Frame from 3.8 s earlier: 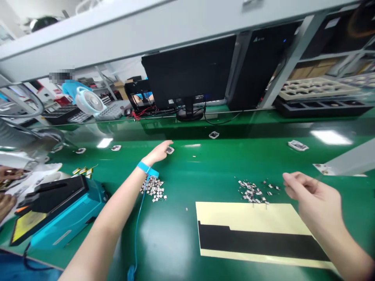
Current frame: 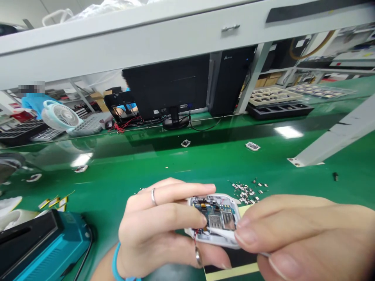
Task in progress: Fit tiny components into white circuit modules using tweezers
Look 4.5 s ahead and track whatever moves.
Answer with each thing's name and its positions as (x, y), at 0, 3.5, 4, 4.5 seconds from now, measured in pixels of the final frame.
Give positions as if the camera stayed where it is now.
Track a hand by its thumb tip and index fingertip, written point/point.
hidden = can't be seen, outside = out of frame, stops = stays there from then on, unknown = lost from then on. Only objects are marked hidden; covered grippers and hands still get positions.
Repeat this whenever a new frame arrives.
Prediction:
white circuit module: (214, 220) (146, 156) (147, 156) (149, 155)
white circuit module: (185, 143) (185, 143) (185, 143) (190, 130)
left hand: (230, 268)/(209, 227) (146, 156)/(145, 153) (157, 154)/(152, 145) (182, 136)/(179, 127)

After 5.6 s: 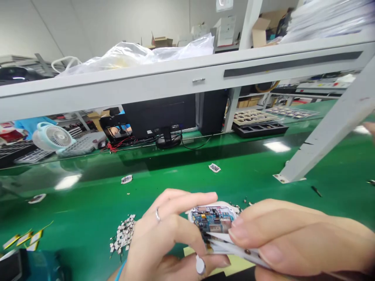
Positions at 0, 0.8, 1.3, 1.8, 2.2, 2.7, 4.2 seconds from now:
white-tipped tweezers: (264, 258) (272, 261) (261, 260) (245, 260) (247, 260) (263, 253) (326, 148)
white circuit module: (213, 223) (210, 225) (200, 223) (202, 232) (202, 232) (202, 224) hidden
left hand: (225, 260)/(203, 258) (225, 251)/(211, 257) (224, 260)/(212, 253) (241, 277)/(204, 244) (241, 276)/(209, 251) (231, 266)/(208, 233) unknown
right hand: (269, 274)/(271, 266) (324, 141)/(325, 133) unknown

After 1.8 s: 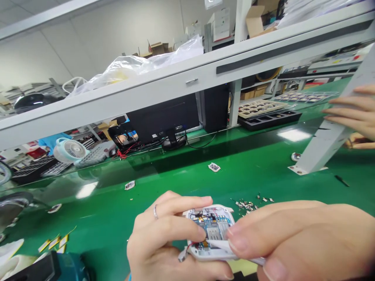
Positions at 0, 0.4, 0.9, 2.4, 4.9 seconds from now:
white-tipped tweezers: (258, 258) (260, 258) (282, 252) (343, 132) (316, 135)
white circuit module: (210, 230) (211, 231) (211, 226) hidden (153, 188)
white circuit module: (214, 167) (214, 167) (214, 167) (214, 167) (196, 179)
left hand: (243, 271)/(207, 240) (245, 270)/(212, 247) (236, 261)/(211, 229) unknown
right hand: (337, 155)/(330, 160) outside (369, 118)/(371, 113) (346, 118)/(344, 139) (306, 119)/(290, 122)

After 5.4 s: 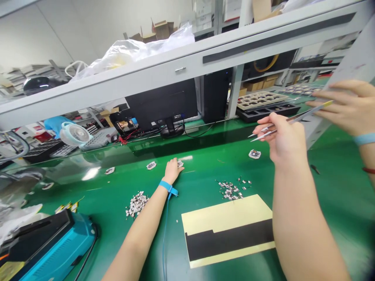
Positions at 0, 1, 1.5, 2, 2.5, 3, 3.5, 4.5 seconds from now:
white-tipped tweezers: (287, 122) (211, 200) (216, 203) (221, 206) (262, 228) (257, 227) (253, 232) hidden
white circuit module: (180, 163) (186, 177) (188, 186) (187, 190) (185, 194) (183, 197) (177, 196) (171, 201)
left hand: (183, 168)/(179, 159) (182, 190)/(185, 176) (183, 201)/(173, 202) (185, 208)/(177, 212) (185, 217)/(182, 207) (191, 226)/(179, 202) (187, 225)/(174, 199) (179, 231)/(170, 199)
right hand: (269, 116)/(262, 122) (199, 196)/(191, 207) unknown

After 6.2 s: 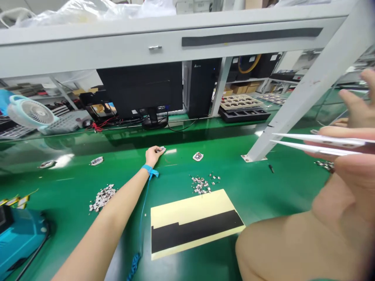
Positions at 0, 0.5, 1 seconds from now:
white circuit module: (198, 156) (198, 157) (188, 153)
left hand: (165, 149)/(164, 148) (193, 157)/(202, 159) (189, 156)/(191, 149)

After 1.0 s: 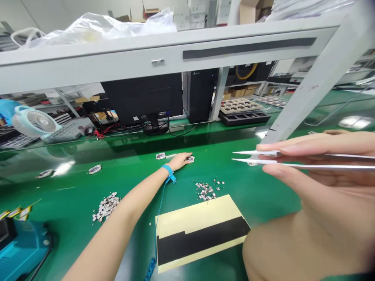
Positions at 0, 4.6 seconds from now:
white circuit module: (190, 158) (176, 195)
left hand: (191, 161)/(193, 153) (157, 214)/(148, 183)

